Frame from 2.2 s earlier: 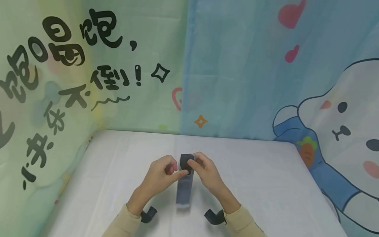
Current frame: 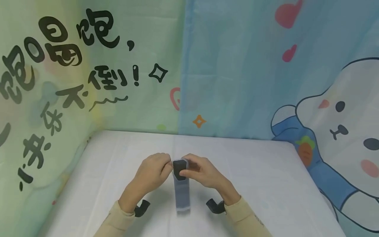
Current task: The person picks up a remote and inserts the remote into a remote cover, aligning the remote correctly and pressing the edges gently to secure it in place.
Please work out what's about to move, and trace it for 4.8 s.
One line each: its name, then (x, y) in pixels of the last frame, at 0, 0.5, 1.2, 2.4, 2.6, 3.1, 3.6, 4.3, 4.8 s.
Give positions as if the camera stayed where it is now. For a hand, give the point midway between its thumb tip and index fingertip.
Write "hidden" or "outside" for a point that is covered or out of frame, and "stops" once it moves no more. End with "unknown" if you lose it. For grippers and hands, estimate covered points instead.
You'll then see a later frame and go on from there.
black remote control: (182, 184) (183, 181) (178, 179) (173, 186) (174, 185) (173, 184) (174, 180) (179, 181) (183, 188)
translucent silicone remote cover: (182, 186) (183, 182) (178, 180) (173, 187) (174, 186) (173, 184) (174, 182) (179, 181) (183, 189)
left hand: (181, 162) (183, 162) (190, 166) (193, 167) (195, 166) (194, 166) (195, 163) (193, 165) (190, 168)
right hand: (192, 166) (195, 161) (192, 162) (197, 163) (198, 163) (199, 157) (199, 154) (197, 159) (196, 162)

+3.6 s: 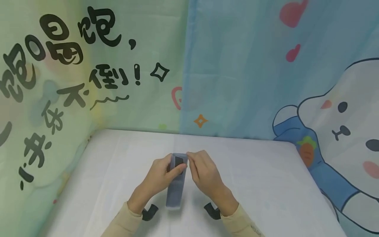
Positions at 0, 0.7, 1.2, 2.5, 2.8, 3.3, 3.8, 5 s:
black remote control: (176, 180) (181, 181) (185, 188) (185, 183) (184, 181) (181, 173) (177, 171) (176, 176)
translucent silicone remote cover: (176, 182) (181, 181) (185, 189) (185, 184) (184, 181) (181, 175) (177, 172) (176, 177)
left hand: (196, 163) (194, 165) (191, 168) (185, 165) (185, 165) (185, 160) (191, 164) (189, 164)
right hand: (201, 154) (199, 159) (197, 162) (193, 162) (192, 161) (192, 157) (192, 152) (196, 154)

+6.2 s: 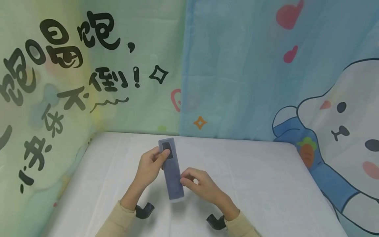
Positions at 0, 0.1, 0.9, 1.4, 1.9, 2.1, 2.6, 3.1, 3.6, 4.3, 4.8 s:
black remote control: (171, 169) (172, 169) (174, 169) (175, 167) (174, 166) (172, 166) (173, 166) (184, 158) (183, 160) (185, 162) (189, 163)
translucent silicone remote cover: (171, 170) (172, 170) (174, 170) (175, 168) (174, 166) (172, 167) (173, 167) (184, 158) (183, 161) (185, 163) (189, 163)
left hand: (184, 150) (183, 150) (188, 148) (192, 147) (187, 144) (186, 144) (186, 146) (187, 171) (189, 175) (187, 168) (193, 168)
right hand: (194, 176) (194, 180) (199, 180) (199, 174) (196, 171) (193, 173) (187, 173) (196, 163) (197, 167) (194, 170) (197, 170)

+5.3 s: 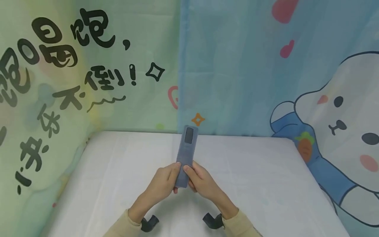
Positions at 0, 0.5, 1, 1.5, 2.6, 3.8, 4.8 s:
black remote control: (186, 156) (183, 156) (182, 161) (180, 159) (173, 155) (169, 157) (182, 149)
translucent silicone remote cover: (186, 157) (183, 157) (182, 161) (180, 159) (173, 155) (169, 157) (182, 150)
left hand: (193, 167) (192, 167) (197, 174) (196, 173) (191, 158) (187, 153) (184, 175)
right hand: (195, 164) (201, 163) (203, 163) (201, 159) (195, 173) (190, 172) (194, 167)

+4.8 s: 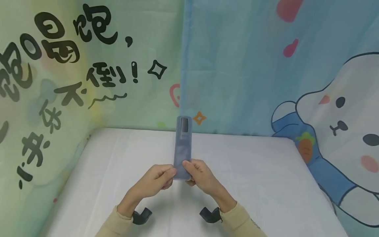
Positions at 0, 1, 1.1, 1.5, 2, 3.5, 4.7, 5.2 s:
black remote control: (183, 147) (182, 154) (182, 155) (185, 152) (187, 152) (181, 161) (175, 163) (176, 166)
translucent silicone remote cover: (183, 148) (182, 155) (182, 156) (185, 153) (187, 153) (181, 161) (175, 163) (176, 166)
left hand: (185, 173) (186, 174) (184, 174) (184, 169) (191, 169) (191, 179) (180, 165) (178, 162)
right hand: (195, 166) (196, 171) (195, 173) (194, 173) (193, 169) (203, 161) (189, 174) (191, 178)

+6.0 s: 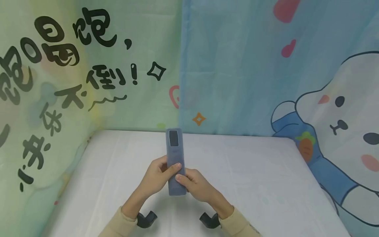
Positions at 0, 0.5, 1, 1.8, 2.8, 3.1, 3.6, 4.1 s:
black remote control: (176, 161) (174, 168) (180, 172) (181, 179) (182, 181) (178, 176) (175, 170) (176, 177)
translucent silicone remote cover: (176, 161) (174, 168) (180, 172) (181, 179) (182, 181) (178, 176) (175, 170) (176, 177)
left hand: (194, 159) (194, 164) (199, 169) (199, 177) (196, 180) (195, 174) (192, 168) (174, 158)
right hand: (188, 172) (197, 167) (204, 152) (216, 147) (199, 152) (196, 147) (189, 165) (189, 170)

